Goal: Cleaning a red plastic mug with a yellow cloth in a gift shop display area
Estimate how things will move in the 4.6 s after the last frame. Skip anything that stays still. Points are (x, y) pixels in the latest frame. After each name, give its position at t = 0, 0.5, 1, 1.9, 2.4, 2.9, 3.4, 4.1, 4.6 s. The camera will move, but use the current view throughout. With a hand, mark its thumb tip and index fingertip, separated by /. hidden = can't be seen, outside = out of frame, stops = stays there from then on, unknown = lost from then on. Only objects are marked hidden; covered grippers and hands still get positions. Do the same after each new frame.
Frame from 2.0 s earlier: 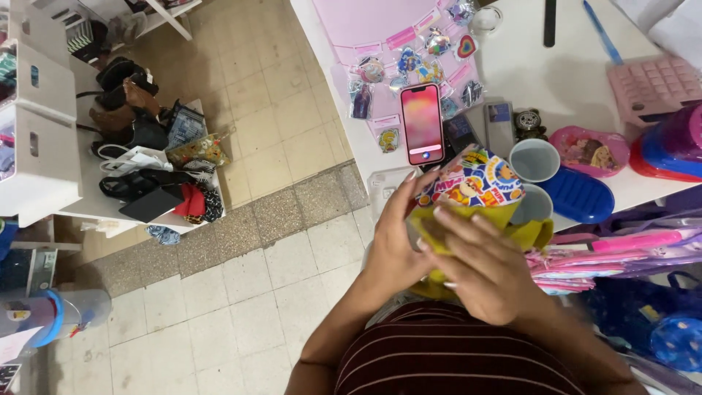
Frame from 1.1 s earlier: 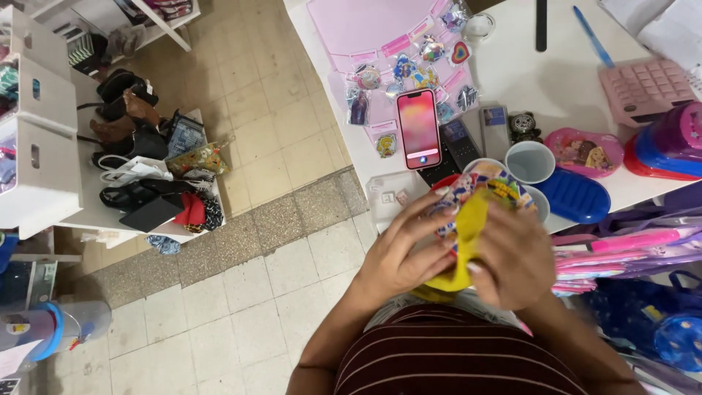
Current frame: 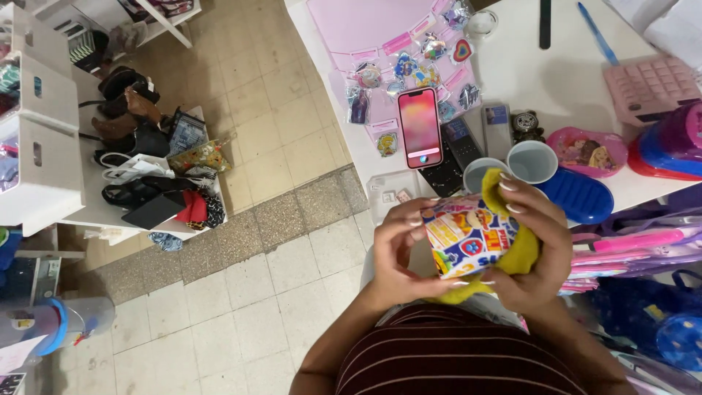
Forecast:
red plastic mug with cartoon print: (469, 236) (458, 218) (455, 217) (459, 229) (440, 225) (458, 219) (463, 223) (449, 227) (458, 226)
yellow cloth: (513, 247) (458, 273) (491, 263) (462, 277) (437, 282) (444, 272) (463, 286) (458, 287) (450, 290)
left hand: (461, 286)/(417, 225) (406, 208)/(421, 186) (442, 281)/(410, 177) (454, 256)/(423, 182) (398, 221)/(418, 189) (407, 211)/(438, 180) (424, 233)/(441, 196) (429, 254)/(424, 200) (441, 173)/(456, 194)
right hand: (481, 271)/(516, 210) (451, 267)/(466, 256) (504, 228)/(492, 214) (459, 264)/(475, 247) (429, 268)/(447, 249) (442, 258)/(456, 243) (462, 256)/(469, 239) (451, 253)/(451, 244) (468, 267)/(456, 250)

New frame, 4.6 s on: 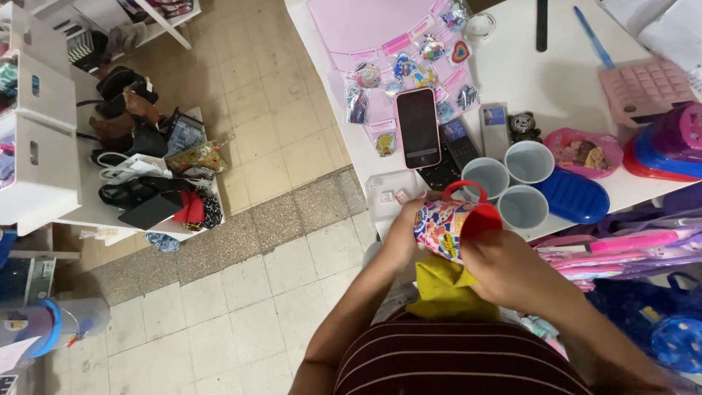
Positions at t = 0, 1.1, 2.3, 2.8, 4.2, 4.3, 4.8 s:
red plastic mug with cartoon print: (455, 227) (459, 233) (444, 239) (445, 227) (457, 241) (457, 246) (453, 253)
yellow cloth: (448, 291) (458, 293) (444, 291) (462, 286) (456, 303) (462, 311) (459, 308)
left hand: (438, 174)/(453, 196) (434, 200)/(461, 205) (434, 207)/(451, 209) (421, 236)/(434, 206) (433, 282)/(430, 205) (449, 295)/(418, 225) (439, 209)/(474, 203)
right hand: (465, 267)/(453, 251) (492, 281)/(471, 257) (442, 267)/(448, 258) (455, 243)/(446, 236) (446, 281)/(465, 260) (449, 276)/(480, 276) (426, 302)/(467, 287)

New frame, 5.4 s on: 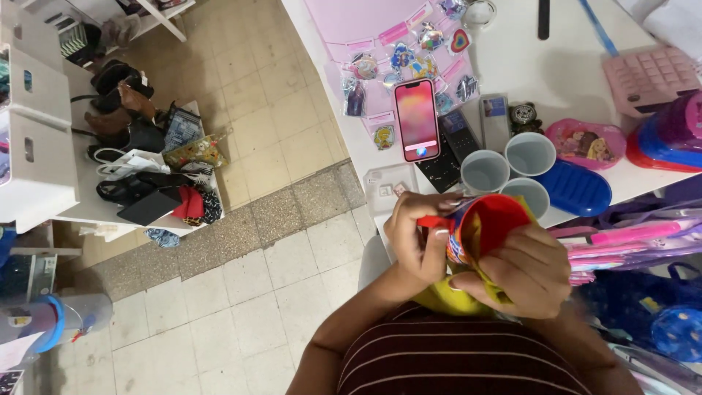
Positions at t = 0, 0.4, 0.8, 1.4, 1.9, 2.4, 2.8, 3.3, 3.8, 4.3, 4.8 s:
red plastic mug with cartoon print: (485, 230) (472, 240) (467, 212) (465, 221) (450, 232) (467, 226) (463, 243) (451, 226) (457, 226) (454, 233) (450, 238)
yellow cloth: (461, 294) (450, 294) (446, 287) (442, 284) (444, 295) (447, 287) (463, 292) (456, 281) (452, 277) (466, 277) (447, 296)
left hand: (442, 231)/(440, 218) (445, 197)/(455, 197) (407, 210)/(422, 207) (436, 226)/(433, 218) (432, 184)/(442, 196) (452, 243)/(444, 224) (447, 237)/(477, 204) (446, 251)/(460, 181) (443, 247)/(461, 186) (438, 282)/(451, 208) (433, 245)/(466, 209)
right hand: (456, 270)/(481, 267) (458, 301)/(494, 275) (426, 287)/(446, 228) (450, 245)/(476, 257) (470, 270)/(454, 255) (443, 262)/(460, 258) (470, 289)/(478, 268) (470, 280)/(485, 253) (451, 265)/(458, 253) (437, 294)/(443, 262) (445, 281)/(455, 279)

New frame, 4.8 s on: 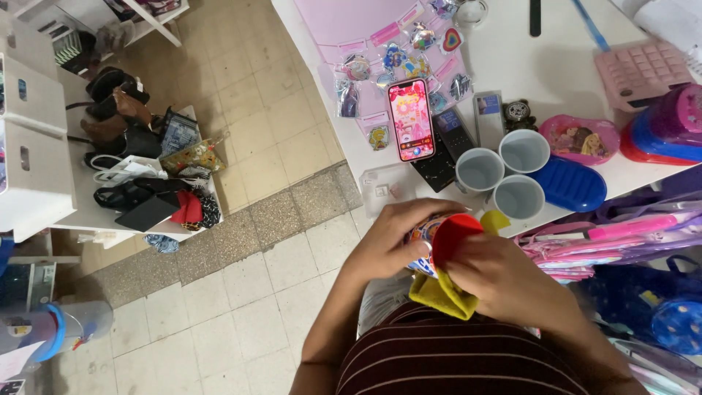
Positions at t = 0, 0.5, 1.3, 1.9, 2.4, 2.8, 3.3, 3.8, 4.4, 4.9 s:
red plastic mug with cartoon print: (444, 239) (455, 241) (427, 246) (443, 252) (423, 269) (437, 257) (445, 296) (438, 251) (438, 243) (456, 226)
yellow cloth: (443, 296) (453, 288) (473, 250) (469, 282) (457, 277) (468, 289) (487, 234) (473, 274) (479, 272) (481, 261)
left hand: (426, 247)/(459, 209) (445, 275)/(457, 209) (384, 236)/(420, 206) (447, 273)/(438, 193) (406, 262)/(407, 180) (451, 294)/(427, 194) (441, 283)/(461, 196) (444, 296)/(434, 222) (409, 245)/(416, 180) (460, 279)/(435, 173)
right hand: (441, 281)/(451, 279) (441, 278)/(451, 272) (471, 240)/(474, 209) (463, 222)/(454, 206) (446, 288)/(411, 236) (463, 237)/(449, 219) (442, 288)/(432, 268) (473, 220)/(464, 212) (476, 218)/(481, 207) (513, 233)/(525, 176)

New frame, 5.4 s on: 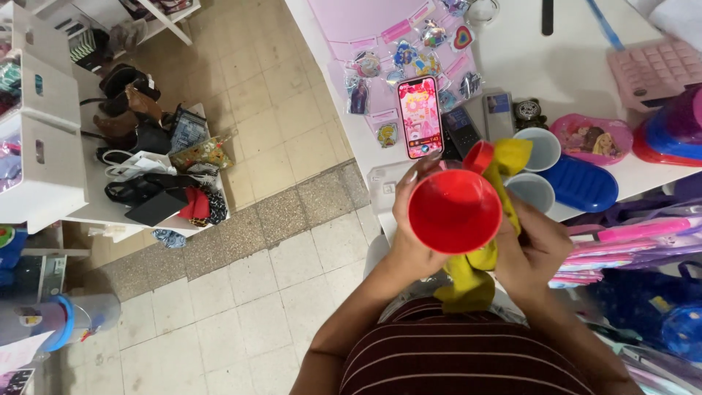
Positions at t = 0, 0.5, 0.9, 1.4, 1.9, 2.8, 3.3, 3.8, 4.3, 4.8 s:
red plastic mug with cartoon print: (454, 211) (463, 209) (432, 256) (429, 248) (428, 248) (451, 224) (465, 225) (465, 225) (468, 221) (453, 212)
yellow cloth: (483, 250) (475, 268) (445, 262) (449, 244) (460, 290) (456, 282) (533, 240) (453, 281) (527, 244) (450, 282)
left hand: (480, 238)/(413, 173) (465, 243)/(456, 177) (426, 279)/(452, 215) (434, 275)/(451, 226) (417, 276)/(445, 209) (445, 260)/(460, 197) (456, 253)/(473, 205) (463, 263)/(471, 196) (444, 246)/(471, 205) (445, 240)/(452, 193)
right hand: (490, 211)/(490, 207) (476, 205)/(475, 202) (459, 266)/(428, 220) (448, 233)/(462, 229) (441, 316)/(421, 258) (463, 251)/(459, 254) (476, 245)/(464, 228) (469, 264)/(454, 247) (472, 256)/(459, 236) (446, 247)/(425, 228)

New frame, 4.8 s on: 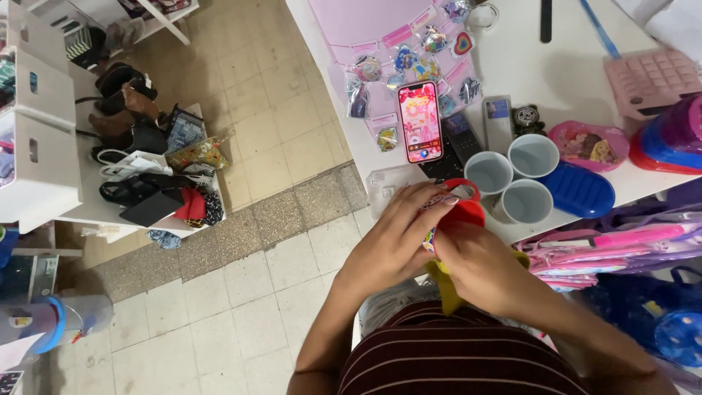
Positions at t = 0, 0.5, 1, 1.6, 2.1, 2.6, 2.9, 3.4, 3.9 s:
red plastic mug with cartoon print: (454, 217) (432, 217) (428, 222) (427, 218) (424, 224) (427, 226) (427, 226) (427, 226) hidden
yellow cloth: (448, 285) (442, 254) (466, 197) (463, 185) (461, 176) (476, 163) (476, 163) (476, 163) hidden
left hand: (446, 246)/(455, 200) (430, 250)/(427, 182) (444, 249)/(412, 198) (445, 236)/(406, 196) (441, 247)/(409, 206) (433, 296)/(394, 252) (374, 345)/(328, 315) outside outside
right hand: (446, 253)/(426, 233) (448, 243)/(451, 239) (466, 228)/(462, 232) (440, 242)/(450, 201) (438, 254)/(457, 210) (440, 288)/(431, 246) (361, 331)/(334, 302) outside outside

